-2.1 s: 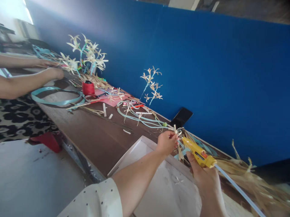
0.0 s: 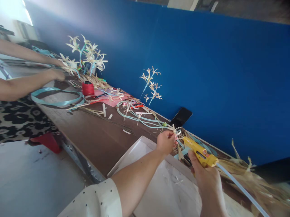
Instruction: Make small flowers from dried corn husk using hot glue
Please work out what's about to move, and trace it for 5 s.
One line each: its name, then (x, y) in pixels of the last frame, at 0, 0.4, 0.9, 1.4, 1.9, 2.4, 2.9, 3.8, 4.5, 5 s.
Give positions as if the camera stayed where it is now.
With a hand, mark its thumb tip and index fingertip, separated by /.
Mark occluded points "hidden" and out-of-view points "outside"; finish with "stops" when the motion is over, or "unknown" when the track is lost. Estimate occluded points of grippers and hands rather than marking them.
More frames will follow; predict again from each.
right hand: (189, 151)/(192, 168) (189, 151)/(192, 167) (189, 151)/(192, 168) (188, 151)/(192, 163) (188, 151)/(192, 166) (189, 151)/(192, 168) (190, 151)/(193, 164) (187, 151)/(190, 163) (190, 150)/(194, 161) (187, 151)/(192, 164)

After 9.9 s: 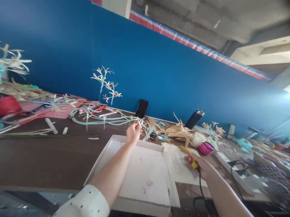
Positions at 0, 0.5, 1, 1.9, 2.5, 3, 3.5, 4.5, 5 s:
small corn husk flower: (140, 123) (139, 121) (144, 123) stops
left hand: (140, 125)/(141, 126) (140, 124)/(142, 126) (144, 125)/(144, 126) (146, 127)/(147, 128) (146, 128)/(149, 126) (145, 128)/(148, 126) (145, 127)/(147, 126) (143, 127)/(146, 128) (143, 126)/(146, 128)
right hand: (187, 152)/(189, 154) (175, 136)/(175, 136) (147, 124)/(146, 124) (149, 125)/(149, 126) (149, 125)/(149, 126) (149, 125)/(149, 127) (149, 125)/(148, 127) (145, 127)/(146, 127) (145, 127)/(146, 126)

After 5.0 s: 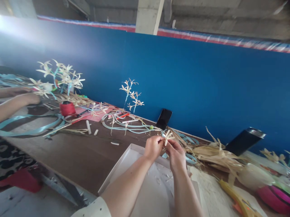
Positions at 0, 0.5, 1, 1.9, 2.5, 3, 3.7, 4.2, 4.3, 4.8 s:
small corn husk flower: (167, 137) (168, 138) (169, 138) (173, 138) (170, 139) (170, 139) (167, 139) stops
left hand: (163, 140)/(167, 143) (163, 141)/(170, 144) (165, 141)/(168, 145) (164, 137)/(167, 136) (166, 138)/(165, 142) (167, 138)/(166, 143) (164, 135)/(163, 138) (164, 135)/(163, 139) stops
right hand: (166, 141)/(167, 140) (168, 141)/(168, 142) (168, 140)/(168, 142) (172, 141)/(173, 142) (171, 142)/(171, 142) (171, 142)/(171, 142) (167, 142)/(167, 142) stops

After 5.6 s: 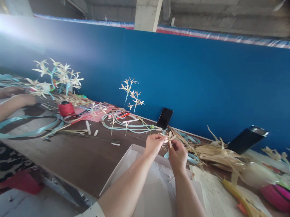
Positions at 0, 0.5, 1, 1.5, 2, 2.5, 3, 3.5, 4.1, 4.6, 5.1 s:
small corn husk flower: (169, 139) (170, 139) (173, 139) (176, 138) (173, 137) (173, 136) (170, 133) (169, 134) (170, 136) (171, 137) (172, 139)
left hand: (167, 136)/(166, 140) (169, 137)/(167, 141) (162, 131)/(163, 132) (170, 139)/(172, 138) (170, 142)/(173, 138) (169, 139)/(172, 136) (167, 138)/(171, 135) (168, 138)/(171, 138) (168, 139)/(171, 139) stops
right hand: (169, 141)/(169, 142) (170, 142)/(169, 142) (173, 142)/(172, 142) (175, 141)/(174, 142) (173, 139)/(173, 139) (173, 139)/(172, 137) (171, 140)/(172, 136) (172, 140)/(172, 137) (173, 141)/(172, 138) (172, 141)/(171, 140) (185, 138)/(178, 139)

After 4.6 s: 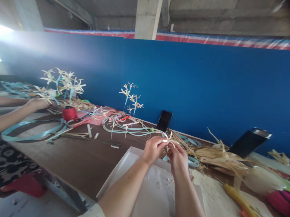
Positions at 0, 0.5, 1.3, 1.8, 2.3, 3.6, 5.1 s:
left hand: (167, 142)/(169, 142) (167, 142)/(168, 143) (167, 143)/(169, 144) (171, 146)/(171, 148) (170, 147)/(170, 148) (168, 148)/(168, 151) (167, 141)/(166, 141)
right hand: (169, 143)/(169, 142) (182, 141)/(176, 142) (175, 141)/(173, 144) (174, 142)/(174, 143) (174, 142)/(175, 144) (172, 141)/(173, 144) (169, 142)/(169, 141)

